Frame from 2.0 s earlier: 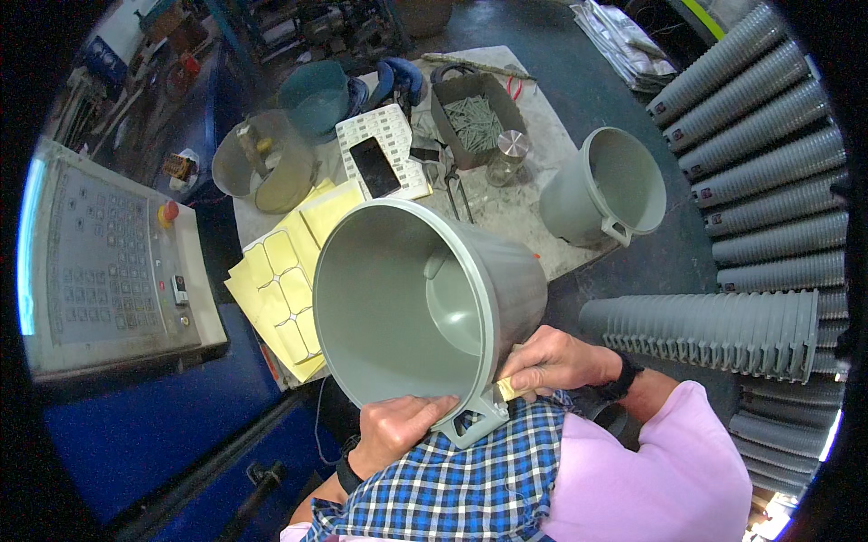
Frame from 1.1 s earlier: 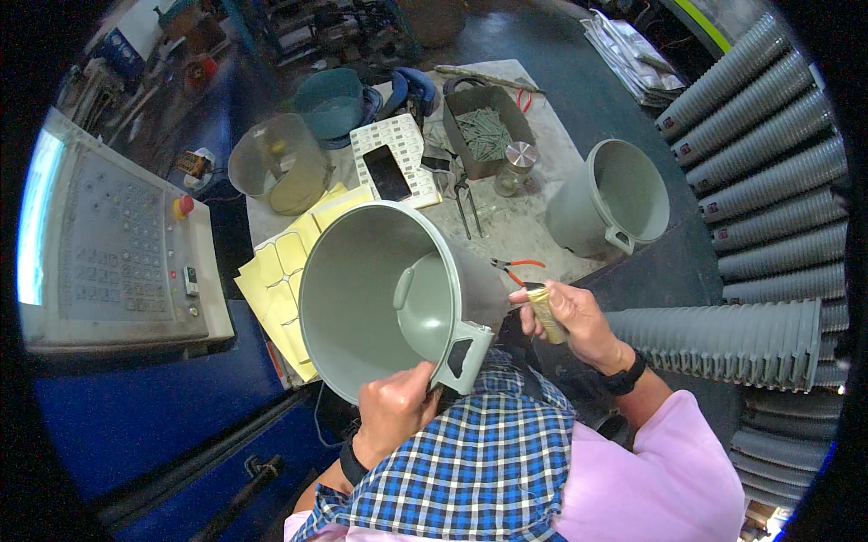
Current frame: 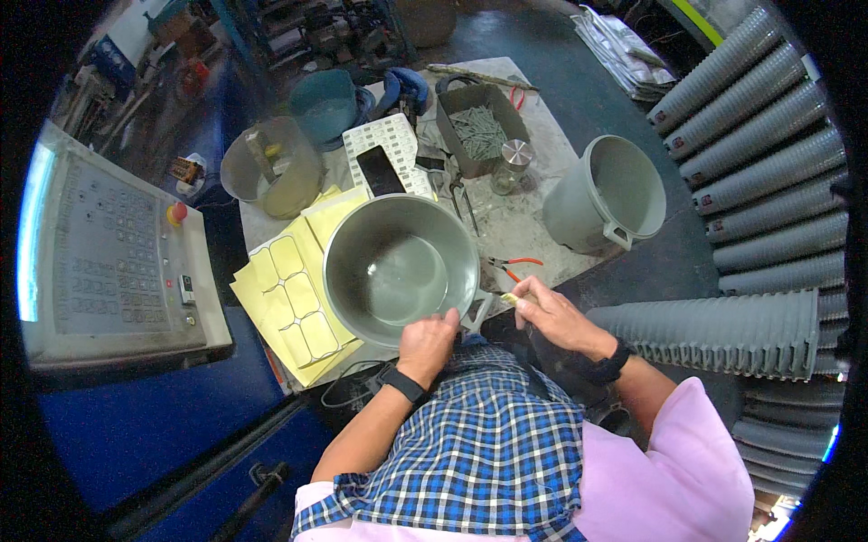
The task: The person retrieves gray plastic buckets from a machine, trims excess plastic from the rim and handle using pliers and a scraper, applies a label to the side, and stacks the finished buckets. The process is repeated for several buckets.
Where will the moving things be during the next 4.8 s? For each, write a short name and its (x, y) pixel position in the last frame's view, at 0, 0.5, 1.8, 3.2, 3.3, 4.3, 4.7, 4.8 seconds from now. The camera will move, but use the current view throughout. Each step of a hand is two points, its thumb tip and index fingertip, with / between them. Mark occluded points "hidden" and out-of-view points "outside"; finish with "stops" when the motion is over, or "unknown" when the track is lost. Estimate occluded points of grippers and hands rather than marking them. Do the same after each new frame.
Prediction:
gray plastic bucket: (403, 271) (403, 269) (409, 265) (443, 271) (442, 271) (447, 270) stops
yellow-handled scraper knife: (511, 298) (496, 315) (516, 259) (540, 335) (543, 332) (542, 337) (534, 353) (534, 350)
left hand: (443, 326)/(445, 323) (449, 323)/(449, 321) (458, 318)/(458, 317) (488, 332)/(486, 328) (488, 331)/(486, 329) (484, 332)/(481, 332) stops
right hand: (516, 301)/(516, 298) (506, 327)/(512, 316) (511, 287)/(510, 284) (522, 323)/(536, 327) (524, 321)/(537, 326) (524, 318)/(530, 333) (517, 334)/(525, 342) (514, 336)/(522, 345)

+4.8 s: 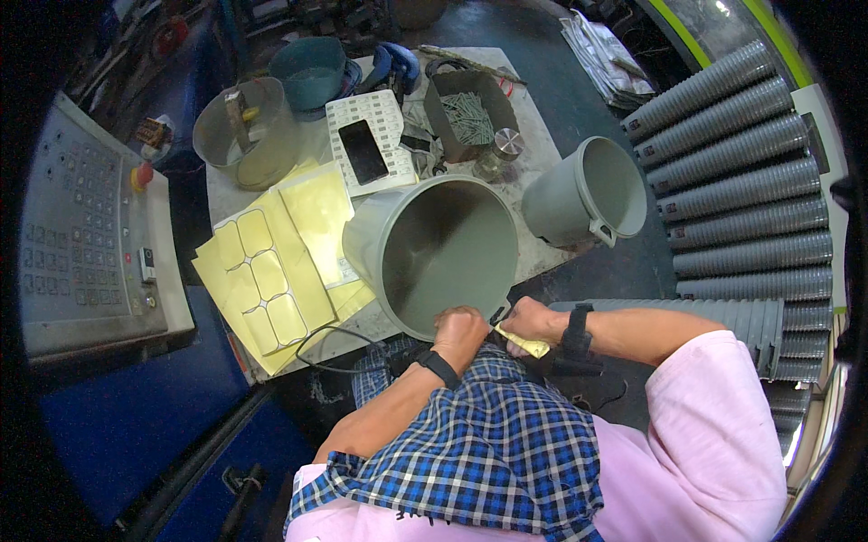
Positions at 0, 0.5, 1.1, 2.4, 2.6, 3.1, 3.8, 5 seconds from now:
gray plastic bucket: (434, 255) (431, 254) (434, 255) (428, 252) (424, 251) (391, 230) (411, 237) (411, 237)
yellow-handled scraper knife: (519, 340) (513, 322) (505, 318) (556, 259) (532, 278) (501, 258) (470, 239) (462, 228)
left hand: (463, 323)/(460, 322) (465, 322)/(462, 321) (465, 321)/(462, 321) (460, 319)/(458, 318) (459, 317)/(458, 317) (420, 232)/(414, 197) (343, 306)/(331, 301) (379, 336)/(357, 330)
right hand: (500, 325)/(506, 335) (515, 331)/(520, 318) (515, 323)/(524, 314) (548, 273)/(552, 261) (521, 285)/(527, 276) (491, 262)/(484, 258) (465, 240)/(458, 239) (474, 222)/(476, 218)

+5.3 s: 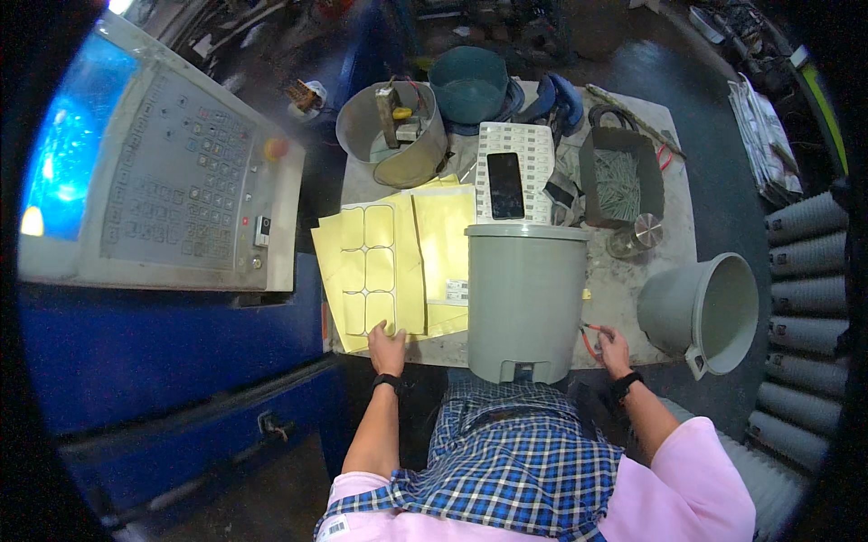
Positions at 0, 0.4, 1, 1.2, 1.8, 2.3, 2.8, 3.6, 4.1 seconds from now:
yellow backing sheet with barcode stickers: (443, 247) (443, 247) (426, 236) (399, 238) (359, 264) (372, 254) (372, 272) (383, 271) (404, 256)
small white barcode sticker: (457, 295) (457, 295) (467, 283) (443, 284) (420, 318) (426, 318) (413, 329) (420, 321) (490, 316)
left hand: (402, 331)/(388, 323) (450, 318)/(441, 310) (445, 287)/(449, 290) (413, 288)/(419, 284) (403, 323)/(411, 307) (403, 324)/(415, 312) (394, 332)/(407, 317) (394, 325)/(401, 310) (328, 423)/(318, 414)
right hand: (600, 335)/(601, 329) (586, 382)/(585, 375) (577, 404)/(575, 395) (506, 362)/(507, 347) (426, 327)/(436, 321) (435, 321)/(444, 318) (423, 330)/(424, 331) (442, 317)/(441, 320) (518, 323)/(510, 306)

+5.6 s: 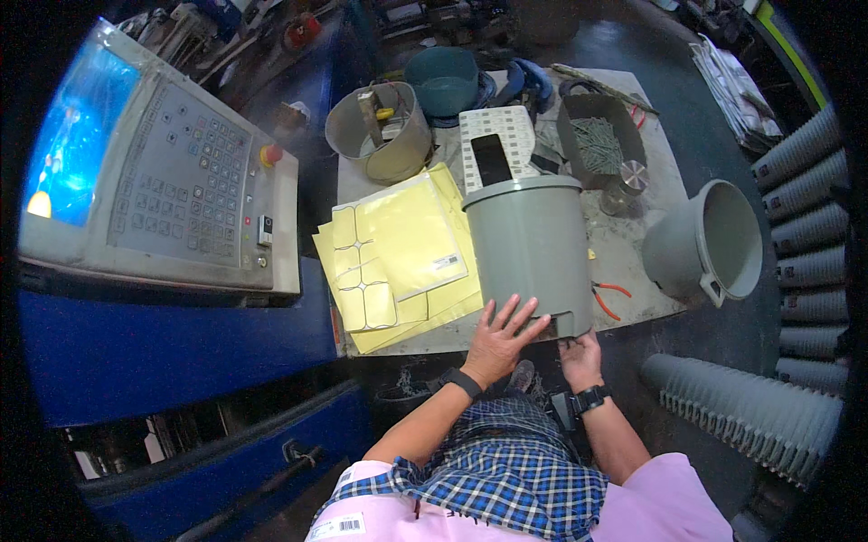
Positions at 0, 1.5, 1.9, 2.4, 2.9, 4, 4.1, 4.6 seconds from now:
sheet of brown labels with yellow backing: (361, 268) (405, 265) (402, 269) (403, 270) (401, 268) (376, 255) stops
brown product label: hidden (429, 303) (427, 284) (430, 289) (425, 288) (426, 296) (451, 323) (520, 320)
left hand: (515, 342)/(547, 320) (408, 332)/(423, 331) (422, 327)/(429, 325) (422, 326)/(429, 325) (417, 325)/(426, 325) (390, 291)/(391, 277) (428, 303)/(430, 285) (501, 303)/(496, 299)
right hand: (578, 331)/(584, 311) (440, 291)/(438, 286) (429, 317)/(428, 305) (424, 321)/(430, 315) (418, 321)/(423, 314) (465, 288)/(452, 278) (491, 317)/(475, 308) (548, 342)/(544, 346)

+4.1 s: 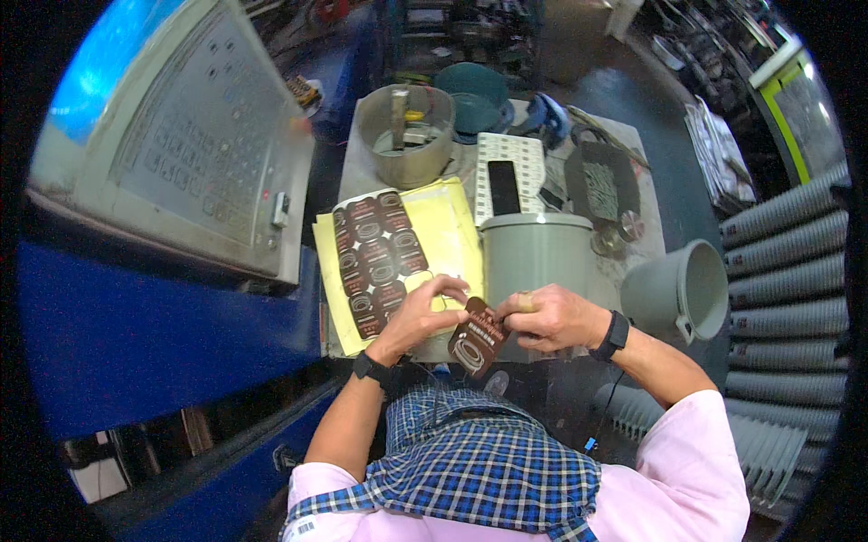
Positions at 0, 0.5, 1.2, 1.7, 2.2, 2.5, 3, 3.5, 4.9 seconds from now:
gray plastic bucket: (537, 275) (537, 275) (537, 275) (537, 275) (537, 275) (543, 282) (629, 329) (701, 304) (697, 277)
brown product label: (477, 336) (531, 339) (535, 284) (537, 284) (536, 284) (539, 284) (599, 259) (679, 222) hidden
left hand: (457, 315)/(456, 297) (520, 322)/(515, 318) (525, 263)/(515, 263) (532, 268)/(517, 248) (526, 309)/(491, 269) (516, 233)/(494, 196) (613, 330)/(578, 340) (593, 460)/(595, 426) (249, 517)/(234, 506)
right hand: (524, 334)/(513, 325) (554, 361)/(546, 364) (554, 303)/(554, 307) (551, 303)/(556, 309) (554, 254)/(568, 265) (553, 314)/(564, 324) (668, 313)/(673, 294) (774, 332)/(777, 317) (717, 313)/(713, 313)

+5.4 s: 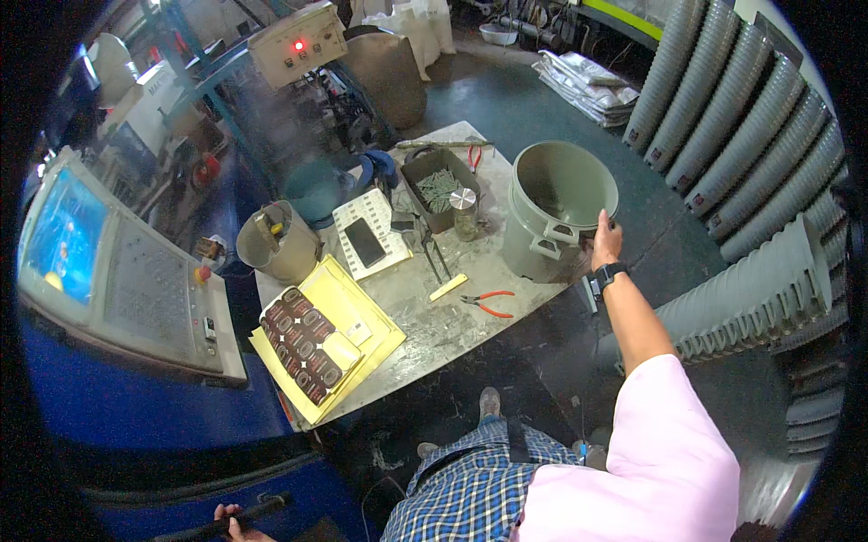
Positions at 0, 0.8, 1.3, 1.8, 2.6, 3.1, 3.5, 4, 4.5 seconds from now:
blue sliding machine door with black handle: (217, 523) outside hidden hidden hidden hidden hidden hidden hidden
left hand: (233, 517)/(228, 506) (245, 524)/(249, 525) outside outside unknown
right hand: (603, 212)/(604, 224) (571, 260)/(569, 232) (428, 400)/(417, 400) (290, 507)/(289, 509) outside outside unknown

